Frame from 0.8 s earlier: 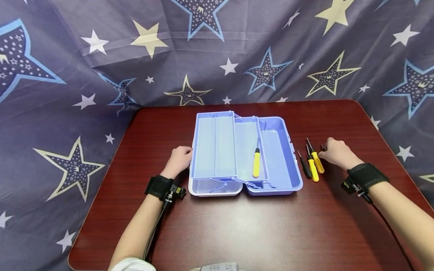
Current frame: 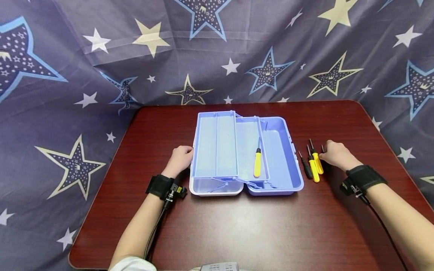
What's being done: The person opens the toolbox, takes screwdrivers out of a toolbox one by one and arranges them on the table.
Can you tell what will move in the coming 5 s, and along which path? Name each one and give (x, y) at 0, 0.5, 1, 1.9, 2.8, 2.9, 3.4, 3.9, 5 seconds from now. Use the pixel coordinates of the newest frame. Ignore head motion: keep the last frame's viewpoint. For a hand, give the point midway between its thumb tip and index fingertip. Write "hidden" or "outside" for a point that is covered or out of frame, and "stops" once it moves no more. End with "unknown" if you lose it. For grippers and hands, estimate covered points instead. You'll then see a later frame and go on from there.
blue and white plastic toolbox with pink handle: (245, 156) (248, 152) (250, 149) stops
yellow-handled screwdriver: (258, 158) (258, 158) (258, 158) hidden (262, 148) (266, 148) (305, 137) (338, 144) (333, 159)
left hand: (185, 154) (188, 153) (193, 150) stops
right hand: (314, 154) (312, 149) (288, 134) (251, 147) (251, 144) (255, 142) (292, 135) (326, 147) (323, 161)

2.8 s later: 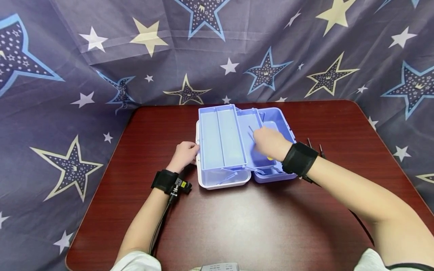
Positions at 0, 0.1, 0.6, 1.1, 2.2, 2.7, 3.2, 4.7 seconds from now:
blue and white plastic toolbox with pink handle: (249, 148) (249, 148) (249, 148) (249, 148) (249, 148) (246, 148) (239, 149) (239, 143)
yellow-handled screwdriver: (263, 148) (267, 148) (305, 137) (337, 144) (332, 159) stops
left hand: (192, 150) (191, 150) (192, 150) (192, 150) (192, 150) (188, 151) (180, 148) (200, 114)
right hand: (250, 144) (254, 142) (291, 134) (324, 147) (321, 160) (310, 151) (280, 149) (272, 149)

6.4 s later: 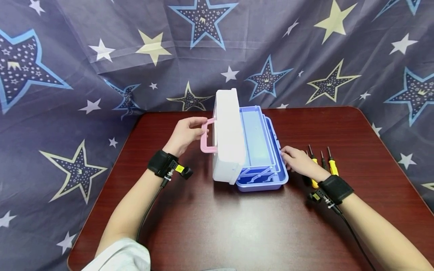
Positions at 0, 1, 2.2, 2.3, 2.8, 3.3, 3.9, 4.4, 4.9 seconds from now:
left hand: (198, 125) (232, 120) (220, 133) (221, 135) (220, 136) (220, 136) (221, 137) (220, 137) (220, 140)
right hand: (271, 155) (272, 155) (265, 157) (265, 156) (268, 155) (273, 146) (266, 147) (263, 148) (265, 144)

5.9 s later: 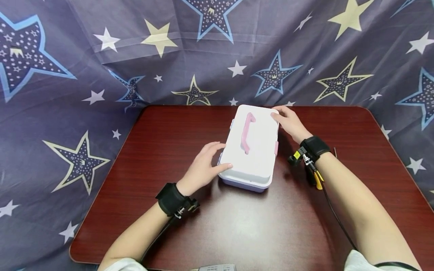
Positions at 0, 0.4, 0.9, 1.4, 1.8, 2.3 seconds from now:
blue and white plastic toolbox with pink handle: (250, 148) (242, 145) (243, 154) (241, 156) (238, 145) (238, 122)
left hand: (221, 155) (197, 144) (193, 140) (198, 152) (198, 144) (202, 120)
right hand: (263, 112) (269, 123) (276, 154) (271, 165) (267, 152) (262, 126)

